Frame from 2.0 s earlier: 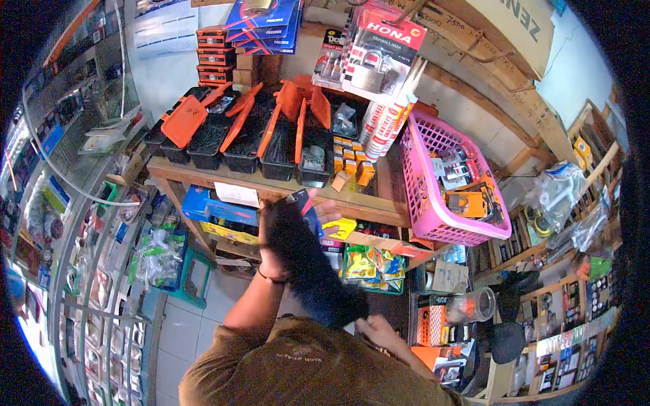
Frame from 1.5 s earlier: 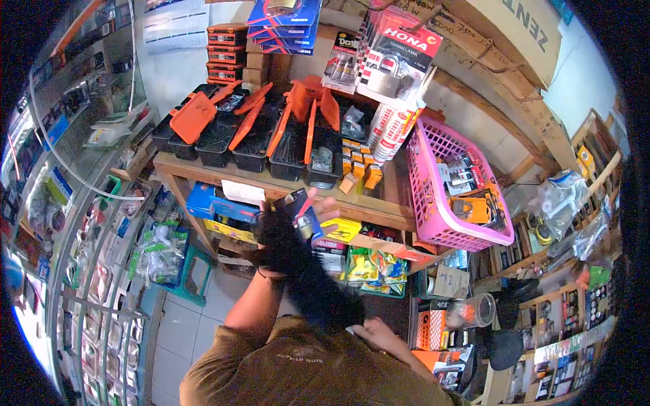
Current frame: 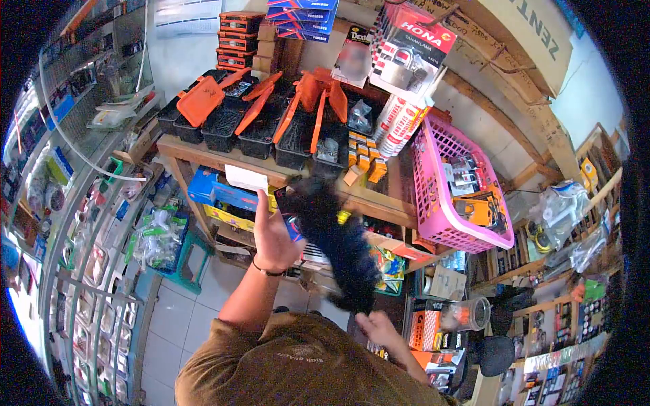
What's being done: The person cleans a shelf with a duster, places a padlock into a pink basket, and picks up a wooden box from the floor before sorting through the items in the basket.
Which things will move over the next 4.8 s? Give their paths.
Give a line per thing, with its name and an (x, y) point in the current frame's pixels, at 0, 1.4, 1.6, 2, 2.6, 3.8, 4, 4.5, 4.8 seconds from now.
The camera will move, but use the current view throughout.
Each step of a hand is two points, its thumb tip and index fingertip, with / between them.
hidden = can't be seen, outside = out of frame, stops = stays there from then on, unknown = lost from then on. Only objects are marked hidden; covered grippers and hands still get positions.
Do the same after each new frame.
black feather duster with pink handle: (339, 247) (314, 277) (339, 253) (322, 260) (352, 232) (313, 264) (312, 266) (315, 263) (328, 265)
padlock in blue card pack: (289, 210) (299, 213) (286, 216) (288, 202) (291, 207) (306, 201) (302, 203) (297, 204) (306, 201)
left hand: (274, 197)/(313, 183) (256, 201)/(312, 191) (253, 195)/(311, 182) (266, 192)/(319, 182) (260, 183)/(316, 171) (275, 184)/(323, 174) (270, 190)/(316, 180) (271, 197)/(311, 187) (296, 209)/(314, 196)
right hand: (354, 318)/(363, 331) (357, 324)/(366, 336) (355, 325)/(366, 338) (354, 317)/(362, 331) (358, 310)/(365, 324) (356, 312)/(367, 325) (356, 315)/(365, 328) (352, 321)/(359, 332) (370, 315)/(378, 330)

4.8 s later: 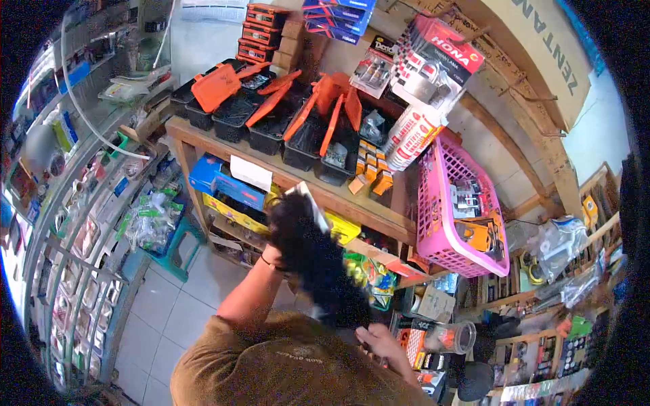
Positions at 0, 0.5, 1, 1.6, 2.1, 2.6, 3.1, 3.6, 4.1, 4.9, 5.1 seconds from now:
black feather duster with pink handle: (322, 271) (337, 274) (349, 275) (346, 264) (351, 264) (350, 269) (374, 260) (380, 266) (389, 266) (374, 270) (394, 261)
padlock in blue card pack: (309, 203) (361, 210) (389, 220) (411, 211) (430, 217) (431, 222) (433, 217) (436, 212) (434, 214) (431, 218) (406, 238)
left hand: (298, 210)/(318, 200) (324, 192)/(370, 189) (363, 201)/(396, 197) (387, 192)/(420, 196) (404, 186)/(444, 199) (410, 191)/(442, 202) (417, 195)/(443, 203) (409, 196)/(447, 208) (414, 209)/(445, 217) (404, 203)/(442, 211) (394, 200)/(429, 204)
right hand: (357, 327)/(363, 343) (374, 328)/(377, 342) (379, 323)/(380, 337) (378, 322)/(377, 332) (382, 322)/(382, 329) (381, 325)/(383, 333) (390, 324)/(391, 336) (394, 329)/(393, 337) (394, 333)/(393, 341) (391, 335)/(391, 342) (396, 330)/(393, 343)

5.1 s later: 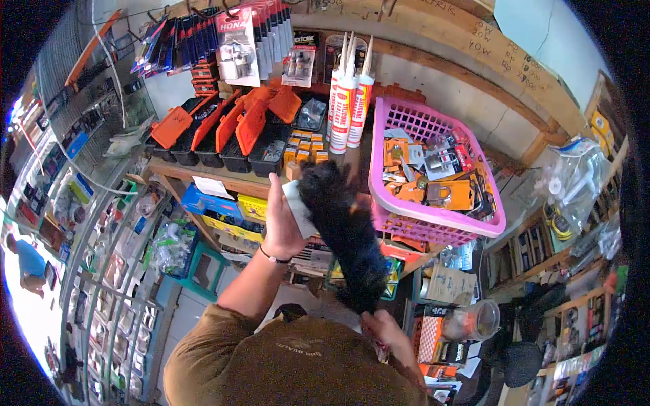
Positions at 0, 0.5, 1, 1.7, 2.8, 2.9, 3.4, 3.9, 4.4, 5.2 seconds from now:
black feather duster with pink handle: (348, 241) (348, 239) (334, 245) (310, 259) (333, 248) (348, 240) (344, 240) (345, 236) (339, 236) (324, 169)
padlock in blue card pack: (299, 207) (299, 206) (285, 206) (308, 191) (284, 201) (294, 207) (286, 211) (289, 208) (282, 208) (253, 210)
left hand: (264, 171)/(325, 167) (268, 171)/(325, 169) (259, 170)/(315, 164) (262, 164)/(319, 161) (262, 171)/(321, 168) (263, 172)/(319, 166) (249, 177)/(307, 168) (252, 176)/(313, 168) (244, 176)/(303, 166) (230, 186)/(259, 183)
right hand: (361, 317)/(364, 333) (363, 318)/(368, 336) (358, 317)/(363, 334) (354, 317)/(359, 332) (359, 320)/(368, 334) (361, 320)/(371, 335) (358, 322)/(366, 334) (360, 319)/(366, 333) (355, 318)/(361, 329) (339, 236)/(338, 257)

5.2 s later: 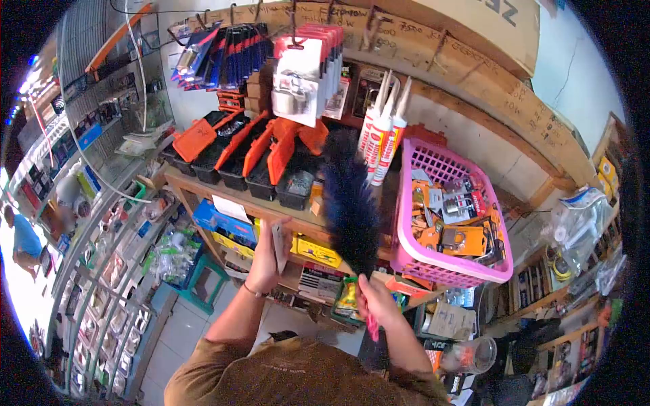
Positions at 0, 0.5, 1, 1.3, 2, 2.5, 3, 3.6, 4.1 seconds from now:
black feather duster with pink handle: (351, 208) (350, 173) (343, 173) stops
padlock in blue card pack: (280, 244) (230, 248) (219, 230) (190, 172) (200, 36) (197, 54) stops
left hand: (263, 219)/(290, 218) (227, 256)/(230, 230) (224, 235)/(212, 213) (192, 174)/(164, 143) (186, 42)/(181, 21) (189, 128)/(160, 72) (377, 265)/(399, 238) (429, 269)/(411, 248) (419, 265)/(406, 237)
right hand: (363, 277)/(359, 295) (334, 211)/(337, 205) (326, 203)/(341, 196) (284, 195)/(293, 160) (182, 70)/(188, 45) (205, 207)/(174, 162) (408, 297)/(405, 268) (486, 265)/(490, 264) (484, 261)/(485, 267)

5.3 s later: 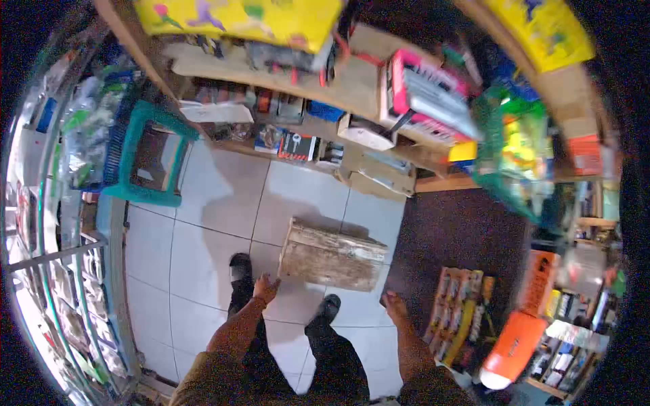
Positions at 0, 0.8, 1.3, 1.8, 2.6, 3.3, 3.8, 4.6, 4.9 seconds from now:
low wooden box stool: (332, 257) (295, 232) (275, 230) (275, 226) (275, 226) hidden hidden hidden hidden
left hand: (269, 275)/(270, 270) (248, 227)/(242, 227) (229, 224)/(222, 221) (208, 265)/(212, 262) unknown
right hand: (380, 301)/(385, 296) (343, 243)/(341, 248) (322, 253)/(326, 252) (366, 333)/(363, 337) unknown

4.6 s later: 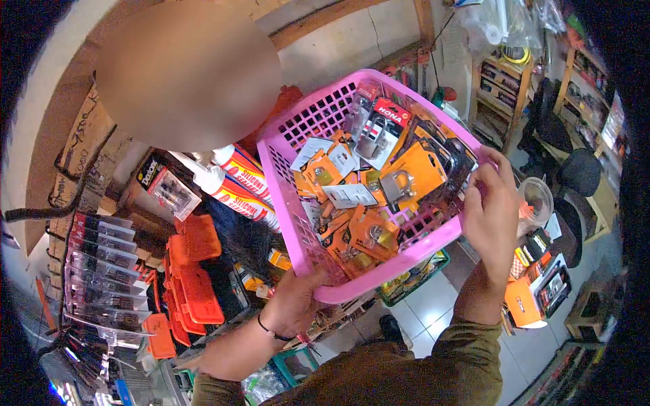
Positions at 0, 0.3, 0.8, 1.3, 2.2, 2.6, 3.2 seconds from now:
pink plastic basket: (372, 186) (369, 186) (362, 188) (352, 191) (349, 193) (341, 191) (341, 191)
left hand: (331, 267)/(336, 253) (305, 269)/(310, 252) (273, 261)/(286, 242) (260, 261)/(275, 237) (264, 251)/(258, 230) (298, 230)/(291, 219) (320, 232)/(319, 220)
right hand: (476, 186)/(477, 183) (466, 211)/(467, 208) (422, 247)/(421, 245) (402, 269)/(403, 258) (439, 248)/(439, 236) (364, 295)/(362, 258) (371, 295)/(357, 258)

